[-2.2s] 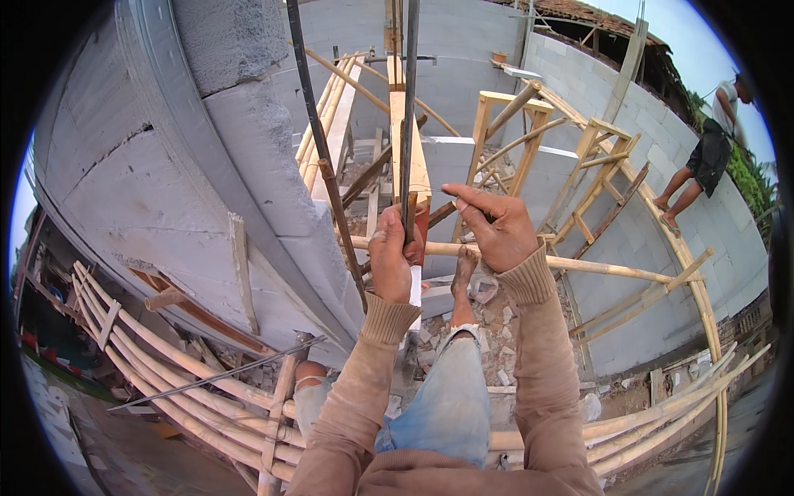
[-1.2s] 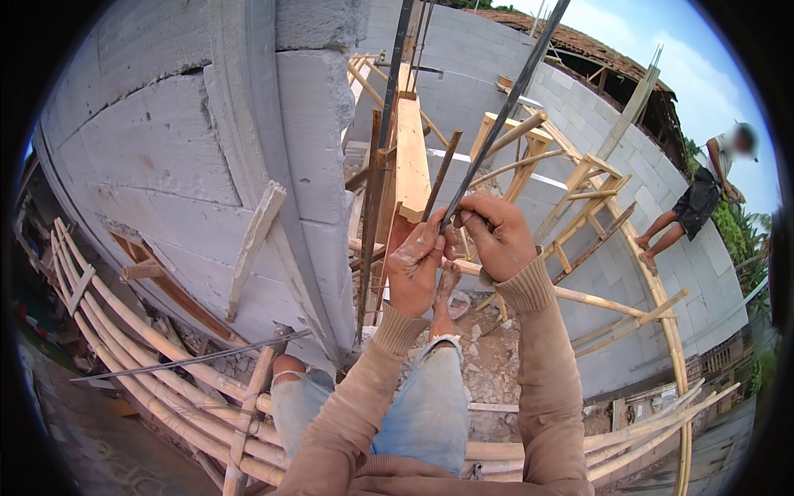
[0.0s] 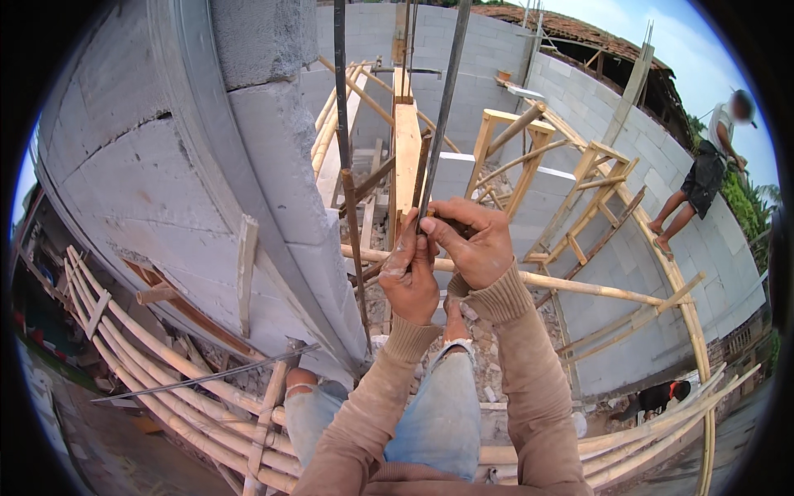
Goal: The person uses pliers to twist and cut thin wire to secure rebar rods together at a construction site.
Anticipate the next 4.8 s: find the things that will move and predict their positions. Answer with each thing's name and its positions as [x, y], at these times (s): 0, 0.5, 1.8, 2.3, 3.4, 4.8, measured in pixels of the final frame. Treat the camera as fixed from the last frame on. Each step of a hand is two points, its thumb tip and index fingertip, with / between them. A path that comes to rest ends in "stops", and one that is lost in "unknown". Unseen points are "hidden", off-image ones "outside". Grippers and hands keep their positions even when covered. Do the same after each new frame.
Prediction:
pliers with orange and black handles: hidden hidden hidden hidden [516, 483] [507, 239]
long dark rebar rod paired with a rusty rod: [432, 167] [415, 156] [408, 162] [410, 168] [411, 255] [415, 173]
thin tie wire: [423, 217] hidden [412, 217] [415, 220] [405, 200] [425, 216]
left hand: [423, 236]/[410, 210] [416, 239]/[405, 215] [403, 219]/[416, 224] [402, 217]/[412, 227] [401, 208]/[409, 199] [412, 212]/[422, 208]
right hand: [429, 225]/[426, 213] [401, 239]/[422, 216] [426, 223]/[429, 225] [430, 225]/[432, 226] [529, 411]/[553, 404] [537, 245]/[547, 218]

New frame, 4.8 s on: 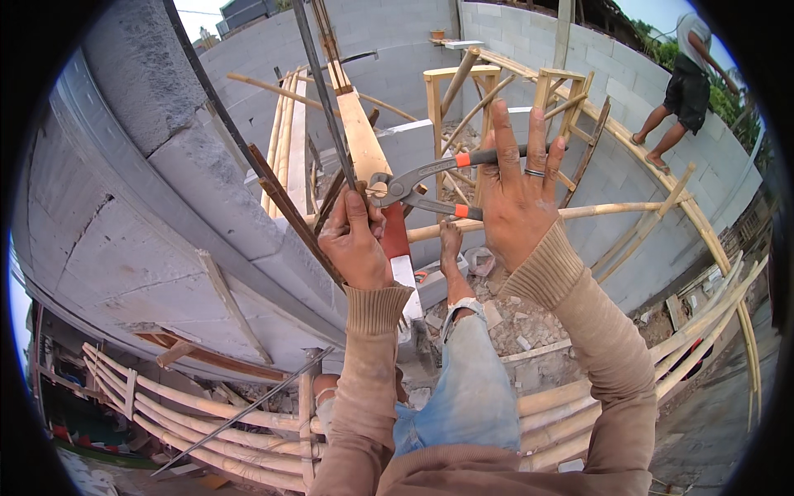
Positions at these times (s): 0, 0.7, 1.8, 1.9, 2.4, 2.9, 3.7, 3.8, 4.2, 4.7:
pliers with orange and black handles: [447, 184] [441, 190] [437, 189] [439, 180] [443, 196] [448, 197] [428, 177] [436, 178] [433, 174] [465, 315]
long dark rebar rod paired with a rusty rod: [344, 155] [342, 155] [349, 144] [352, 141] [346, 148] [355, 149] [337, 149] [299, 188] stops
thin tie wire: [368, 191] [373, 190] [383, 188] [384, 187] [382, 192] [391, 192] [378, 186] hidden hidden hidden
left hand: [353, 192]/[364, 185] [356, 190]/[366, 183] [370, 187]/[380, 182] [370, 186]/[381, 184] [366, 189]/[372, 180] [369, 187]/[378, 180] [368, 194]/[359, 179] [407, 217]/[363, 184] [463, 214]/[450, 176] [471, 320]/[479, 300]
right hand: [489, 180]/[491, 150] [490, 184]/[493, 154] [492, 215]/[468, 161] [503, 192]/[474, 146] [499, 237]/[488, 200] [495, 215]/[498, 213] [470, 165]/[486, 151] [476, 160]/[489, 147] [501, 167]/[496, 158] [518, 368]/[527, 351]

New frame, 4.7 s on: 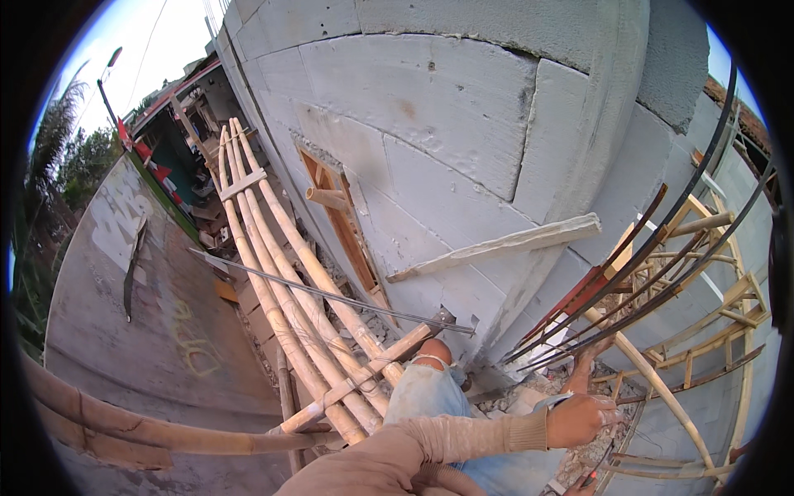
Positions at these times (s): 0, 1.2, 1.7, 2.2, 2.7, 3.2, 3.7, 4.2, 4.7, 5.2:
pliers with orange and black handles: [577, 409] hidden hidden outside stops
long dark rebar rod paired with a rusty rod: [674, 289] [674, 289] [674, 289] [674, 289] [647, 301] [644, 282] [607, 258] [596, 263] [590, 269] [573, 252]
thin tie wire: hidden [558, 426] [557, 435] [561, 435] [547, 385] hidden hidden hidden hidden hidden
left hand: [600, 426]/[617, 418] [535, 426]/[540, 409] [525, 368]/[518, 361] [532, 371]/[517, 366] [527, 362]/[522, 360] [518, 373]/[514, 372] [513, 375]/[509, 373] [507, 378]/[520, 359] [522, 377]/[516, 362] [521, 383]/[510, 368]
right hand: [562, 479]/[577, 474] [561, 460]/[567, 452] [555, 463]/[558, 458] [560, 453]/[560, 449] [554, 389]/[549, 388] [528, 357]/[534, 362] [519, 364]/[522, 370] [546, 373]/[553, 373] [515, 369]/[520, 371] [519, 368]/[520, 371]

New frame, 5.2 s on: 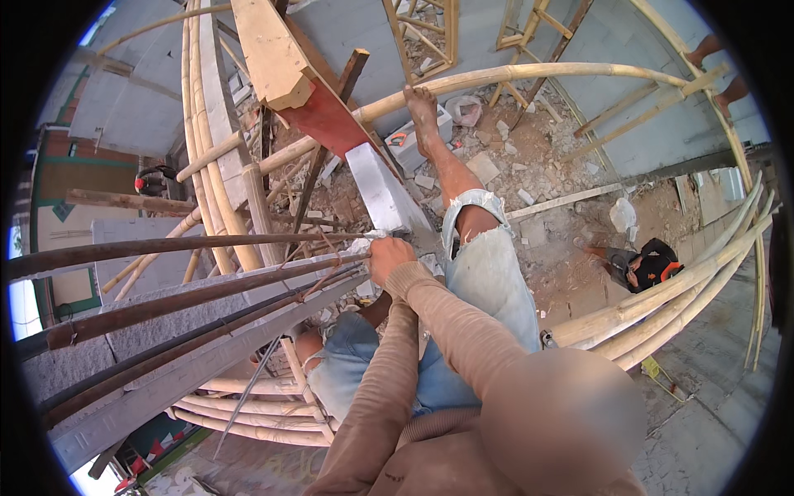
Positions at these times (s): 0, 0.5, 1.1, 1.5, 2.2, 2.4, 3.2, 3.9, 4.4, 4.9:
long dark rebar rod paired with a rusty rod: [143, 312] [210, 175] [196, 196] [177, 247] [173, 253] [182, 244] [182, 230] [332, 136] stops
thin tie wire: hidden [415, 237] [392, 239] [387, 240] [390, 252] [397, 258] [384, 248] [381, 251] [394, 245] [390, 248]
left hand: [397, 256]/[375, 255] [406, 250]/[380, 250] [387, 257]/[370, 243] [374, 256]/[376, 247] [382, 258]/[385, 253] [387, 260]/[402, 254] [384, 255]/[384, 247] [373, 258]/[387, 258] [391, 245]/[389, 240] [388, 252]/[385, 245]
right hand: [371, 260]/[378, 257] [436, 215]/[451, 217] [399, 230]/[405, 228] [395, 232]/[401, 228] [399, 255]/[398, 251] [407, 257]/[405, 251] [403, 254]/[392, 241] [392, 260]/[391, 251] [400, 246]/[403, 243] [395, 245]/[394, 243]

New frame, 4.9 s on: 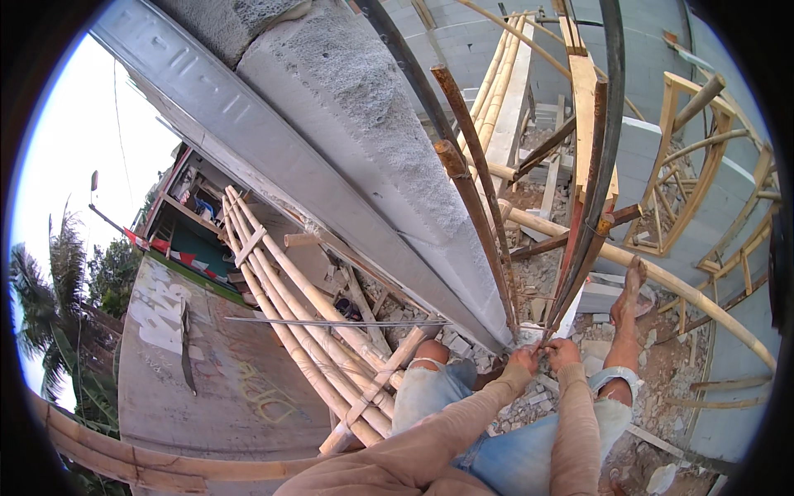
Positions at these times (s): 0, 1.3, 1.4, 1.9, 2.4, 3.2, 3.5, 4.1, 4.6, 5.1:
pliers with orange and black handles: hidden outside outside [615, 340] [666, 360] [656, 318] [578, 349] [568, 351] stops
long dark rebar rod paired with a rusty rod: [592, 246] [397, 207] [392, 210] [380, 263] [388, 266] [396, 283] [383, 289] [400, 301] stops
right hand: [546, 349]/[546, 347] outside outside [631, 376]/[637, 351] [639, 394]/[641, 387] [637, 363]/[645, 316] [592, 356]/[595, 342] [582, 364]/[587, 354] [582, 364]/[585, 355] [589, 364]/[588, 354]

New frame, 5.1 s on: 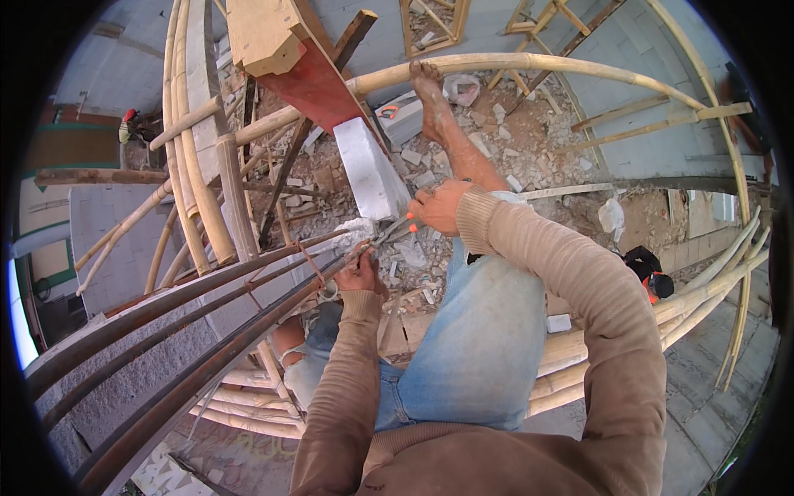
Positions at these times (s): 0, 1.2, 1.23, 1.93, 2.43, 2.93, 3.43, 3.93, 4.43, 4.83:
long dark rebar rod paired with a rusty rod: [198, 376] [191, 385] [189, 384] [193, 383] [183, 375] [154, 349] [138, 314] [133, 311] [125, 316] [121, 306]
left hand: [368, 251]/[365, 245] [365, 252]/[364, 243] [365, 252]/[365, 243] [366, 251]/[364, 243] [366, 250]/[364, 240] [366, 248]/[364, 240] [366, 247]/[364, 239] [377, 251]/[361, 236] [398, 247]/[390, 237] [399, 238]/[400, 228]
right hand: [436, 219]/[427, 208] [438, 241]/[446, 228] [440, 244]/[447, 230] [425, 233]/[435, 219] [429, 223]/[412, 200] [402, 233]/[403, 222] [393, 241]/[393, 230] [441, 257]/[452, 236] [424, 219]/[402, 196] [430, 223]/[431, 211]

